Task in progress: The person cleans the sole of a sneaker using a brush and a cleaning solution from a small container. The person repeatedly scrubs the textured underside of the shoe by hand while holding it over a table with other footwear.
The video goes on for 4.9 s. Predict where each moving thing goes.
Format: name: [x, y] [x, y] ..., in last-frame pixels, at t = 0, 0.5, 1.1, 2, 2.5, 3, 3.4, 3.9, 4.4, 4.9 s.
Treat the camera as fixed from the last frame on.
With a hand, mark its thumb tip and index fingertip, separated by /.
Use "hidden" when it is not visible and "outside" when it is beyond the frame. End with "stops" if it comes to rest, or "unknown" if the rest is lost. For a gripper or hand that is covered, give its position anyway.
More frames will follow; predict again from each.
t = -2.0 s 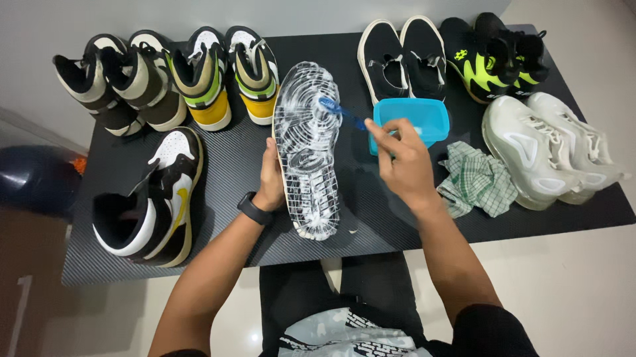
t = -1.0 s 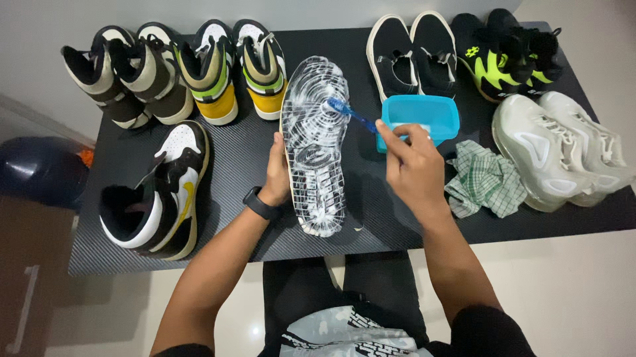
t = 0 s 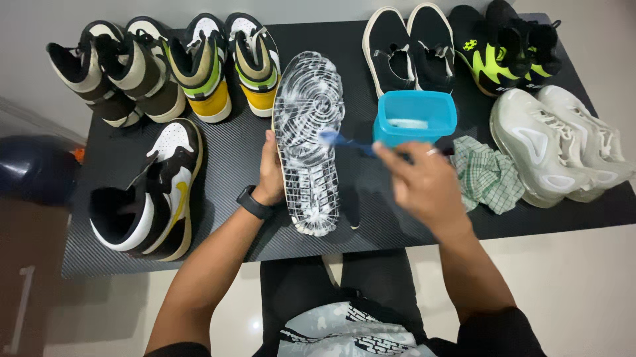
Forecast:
blue toothbrush: [362, 147] [368, 161] [368, 209] [356, 164] [341, 176] [333, 162] [339, 201] [346, 218] [368, 209] [359, 208]
right hand: [400, 170]/[377, 156] [405, 176]/[384, 165] [403, 209]/[381, 207] [392, 177]/[372, 168] [376, 183]/[355, 177] [369, 171]/[347, 164] [372, 202]/[350, 202] [378, 221]/[359, 219] [400, 218]/[379, 214] [391, 217]/[370, 211]

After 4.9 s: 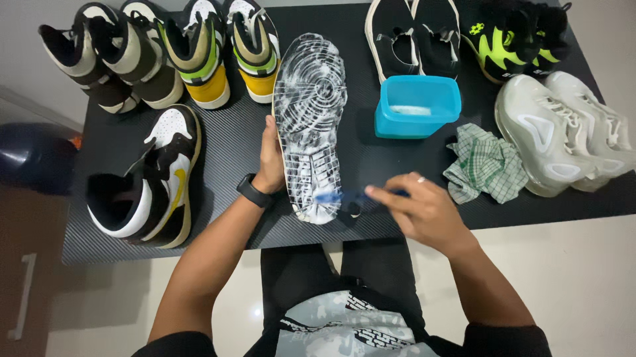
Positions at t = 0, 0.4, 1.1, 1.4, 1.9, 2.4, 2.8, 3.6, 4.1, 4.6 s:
blue toothbrush: [358, 196] [347, 178] [333, 157] [373, 124] [356, 107] [347, 114] [361, 70] [340, 73] [364, 65] [367, 68]
left hand: [264, 116]/[295, 101] [266, 116]/[296, 104] [269, 120]/[300, 108] [268, 120]/[300, 108] [267, 120]/[306, 107] [272, 122]/[304, 109] [272, 125]/[308, 110] [268, 120]/[302, 108] [274, 120]/[311, 108] [262, 119]/[298, 100]
right hand: [391, 205]/[369, 199] [378, 184]/[359, 181] [369, 167]/[348, 163] [414, 141]/[390, 131] [394, 119]/[371, 107] [381, 129]/[360, 117] [390, 99]/[371, 80] [372, 97]/[352, 79] [388, 88]/[375, 72] [390, 92]/[378, 78]

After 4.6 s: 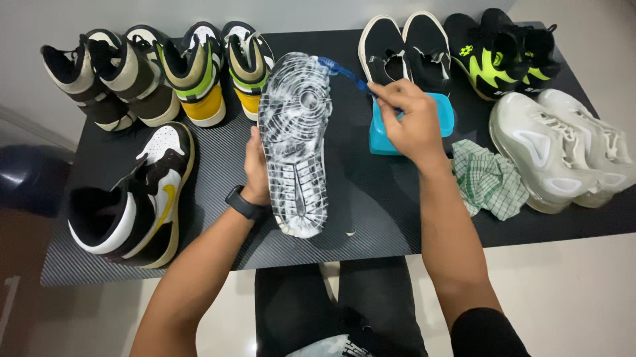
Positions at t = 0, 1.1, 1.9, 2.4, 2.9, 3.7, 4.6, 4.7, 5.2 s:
sneaker with soapy black sole: [295, 144] [291, 143] [301, 145] [316, 152] [316, 152] [300, 145] [294, 138] stops
blue toothbrush: [359, 82] [351, 113] [351, 83] [355, 74] [340, 85] [344, 97] [331, 104] [324, 112] [311, 123]
left hand: [255, 132]/[291, 114] [247, 131]/[284, 117] [258, 134]/[295, 119] [277, 147]/[308, 141] [273, 145]/[307, 139] [254, 127]/[286, 116] [244, 125]/[272, 111] stops
right hand: [383, 105]/[370, 91] [379, 123]/[364, 115] [379, 107]/[364, 92] [386, 102]/[372, 86] [379, 108]/[363, 96] [379, 114]/[356, 103] [368, 125]/[342, 112] [362, 129]/[336, 117] [347, 133]/[324, 127]

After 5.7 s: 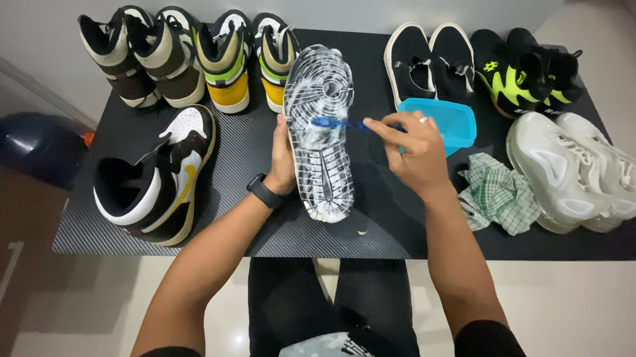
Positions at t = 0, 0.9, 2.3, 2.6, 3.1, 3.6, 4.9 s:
blue toothbrush: [355, 125] [366, 158] [360, 192] [355, 170] [370, 207] [362, 184] [356, 103]
left hand: [276, 116]/[309, 103] [274, 113]/[305, 101] [272, 111]/[303, 99] [276, 113]/[309, 102] [275, 111]/[305, 99] [277, 111]/[308, 103] [286, 121]/[321, 110]
right hand: [389, 134]/[366, 124] [397, 164]/[377, 162] [393, 208]/[372, 196] [388, 190]/[368, 178] [399, 215]/[383, 210] [394, 197]/[378, 190] [386, 123]/[369, 111]

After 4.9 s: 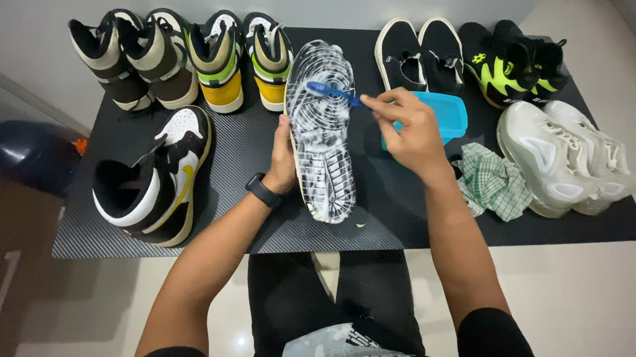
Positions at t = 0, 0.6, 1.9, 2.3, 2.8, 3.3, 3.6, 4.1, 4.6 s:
blue toothbrush: [349, 98] [365, 100] [344, 78] [359, 83] [370, 72] [383, 83] [377, 109] [377, 105] [370, 82]
right hand: [379, 116]/[362, 105] [393, 123]/[377, 107] [381, 103]/[358, 83] [392, 103]/[371, 90] [399, 94]/[383, 78] [410, 107]/[397, 92] [404, 130]/[390, 117] [408, 123]/[390, 111] [392, 104]/[382, 92]

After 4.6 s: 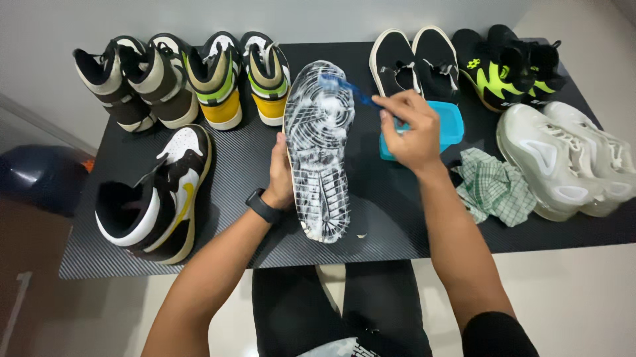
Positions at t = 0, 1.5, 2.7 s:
blue toothbrush: [362, 95] [357, 115] [357, 118]
left hand: [278, 138]/[312, 126] [277, 132]/[306, 118] [280, 129]/[296, 116]
right hand: [385, 115]/[374, 104] [386, 131]/[373, 121] [382, 131]/[371, 120]

